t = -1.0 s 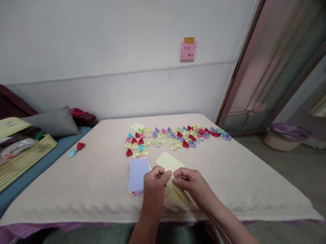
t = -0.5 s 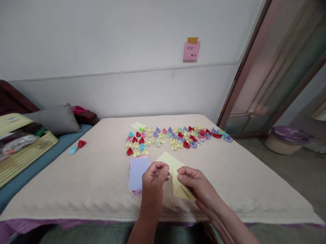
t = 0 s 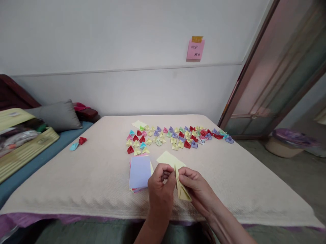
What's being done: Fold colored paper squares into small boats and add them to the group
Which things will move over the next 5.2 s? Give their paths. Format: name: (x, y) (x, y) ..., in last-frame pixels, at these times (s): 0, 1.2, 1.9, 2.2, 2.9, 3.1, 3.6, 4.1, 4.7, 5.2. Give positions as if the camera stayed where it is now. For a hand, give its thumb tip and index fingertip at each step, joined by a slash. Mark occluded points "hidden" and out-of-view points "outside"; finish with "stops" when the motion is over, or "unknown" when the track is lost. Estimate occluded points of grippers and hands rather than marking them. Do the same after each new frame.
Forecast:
pale yellow origami paper boat: (181, 186) (183, 190) (174, 172) (174, 172) (174, 176) (179, 185) (181, 180) (178, 184) (175, 179) (177, 177)
left hand: (173, 173)/(173, 173) (172, 174)/(171, 180) (164, 166)/(161, 168) (164, 167)/(161, 159) (161, 174)/(166, 175) (167, 178)/(168, 177) (174, 173)/(173, 174) (174, 171)/(176, 169) (174, 175)/(170, 174) (177, 174)/(177, 172)
right hand: (178, 177)/(179, 177) (177, 178)/(178, 180) (184, 175)/(183, 171) (187, 175)/(183, 173) (187, 181)/(186, 183) (189, 178)/(190, 180) (187, 172)/(188, 173) (182, 175)/(183, 177) (179, 179)/(181, 177) (180, 173)/(183, 175)

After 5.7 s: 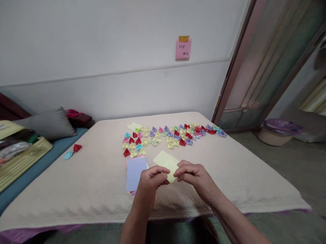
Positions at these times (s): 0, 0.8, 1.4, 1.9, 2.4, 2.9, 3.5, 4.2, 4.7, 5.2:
pale yellow origami paper boat: (172, 174) (171, 169) (170, 171) (169, 169) (172, 173) (178, 176) (171, 170) stops
left hand: (167, 175)/(169, 173) (170, 173)/(168, 167) (169, 172)/(167, 172) (169, 170)/(168, 170) (176, 177)/(176, 185) (177, 177)/(176, 185) (167, 172)/(169, 179) (169, 171)/(170, 180) (167, 168)/(170, 170) (172, 175)/(167, 163)
right hand: (179, 176)/(176, 178) (176, 171)/(175, 166) (177, 169)/(176, 174) (176, 171)/(179, 175) (175, 171)/(174, 175) (180, 166)/(178, 171) (177, 172)/(177, 174) (174, 171)/(173, 176) (176, 173)/(177, 176) (177, 169)/(179, 169)

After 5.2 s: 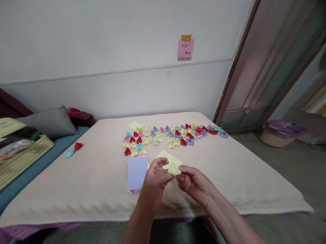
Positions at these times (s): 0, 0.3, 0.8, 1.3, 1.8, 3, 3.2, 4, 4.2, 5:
pale yellow origami paper boat: (174, 170) (174, 172) (174, 172) (171, 170) (171, 171) (173, 171) (171, 175) (172, 178) stops
left hand: (173, 174)/(168, 163) (177, 177)/(177, 172) (169, 170)/(174, 171) (165, 170)/(167, 174) (164, 170)/(167, 176) (167, 169)/(162, 163) (170, 173)/(165, 165) (167, 172)/(167, 166) (168, 172)/(169, 165) (168, 175)/(169, 163)
right hand: (178, 169)/(180, 168) (179, 169)/(181, 169) (178, 167)/(179, 167) (173, 171)/(176, 174) (171, 175)/(175, 171) (176, 172)/(177, 166) (175, 176)/(175, 169) (175, 172)/(174, 172) (176, 169)/(174, 173) (174, 170)/(177, 178)

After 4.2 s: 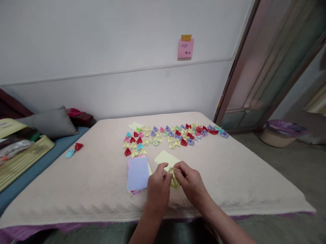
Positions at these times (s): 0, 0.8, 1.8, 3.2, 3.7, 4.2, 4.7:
pale yellow origami paper boat: (174, 179) (174, 180) (171, 175) (199, 140) (197, 143) stops
pale yellow paper sheet: (168, 160) (168, 160) (168, 160) (168, 160) (167, 160) (161, 156) (156, 160)
left hand: (169, 173)/(169, 165) (168, 175)/(170, 164) (169, 174)/(165, 162) (163, 164)/(161, 163) (151, 160)/(150, 159) (147, 162)/(149, 161) (152, 161)/(156, 158)
right hand: (176, 170)/(175, 173) (175, 170)/(178, 178) (179, 173)/(176, 169) (200, 139)/(202, 138) (176, 163)/(178, 160) (173, 159)/(171, 160) (173, 165)/(169, 164)

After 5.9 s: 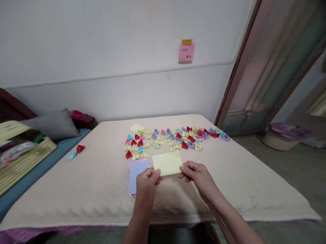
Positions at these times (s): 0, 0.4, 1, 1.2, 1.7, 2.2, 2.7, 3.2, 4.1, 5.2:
pale yellow paper sheet: (168, 163) (168, 165) (178, 166) (177, 165) (169, 167) (172, 165) (172, 167) (176, 164) (176, 162) (178, 162)
right hand: (179, 166)/(182, 173) (181, 169)/(184, 166) (182, 167)/(185, 154) (181, 166)/(184, 155) (179, 177)/(173, 173) (178, 178)/(175, 175) (181, 181)/(176, 178) (180, 173)/(178, 171) (178, 170)/(180, 175) (179, 167)/(182, 173)

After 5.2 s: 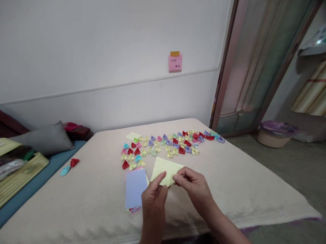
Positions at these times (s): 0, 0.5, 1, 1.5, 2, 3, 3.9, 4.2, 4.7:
pale yellow paper sheet: (167, 171) (168, 171) (167, 171) (167, 172) (167, 172) (164, 170) (168, 172) (163, 170) (154, 167)
left hand: (168, 185)/(164, 173) (169, 186)/(167, 174) (171, 185)/(166, 174) (170, 185)/(166, 174) (171, 183)/(165, 174) (164, 179)/(144, 167) (165, 181)/(164, 192) (159, 178)/(158, 190) (154, 176)/(152, 178)
right hand: (174, 175)/(177, 182) (175, 173)/(182, 179) (175, 173)/(182, 180) (175, 173)/(182, 179) (174, 174)/(181, 173) (173, 177)/(179, 161) (170, 180)/(173, 169) (169, 181)/(172, 171) (173, 175)/(177, 163)

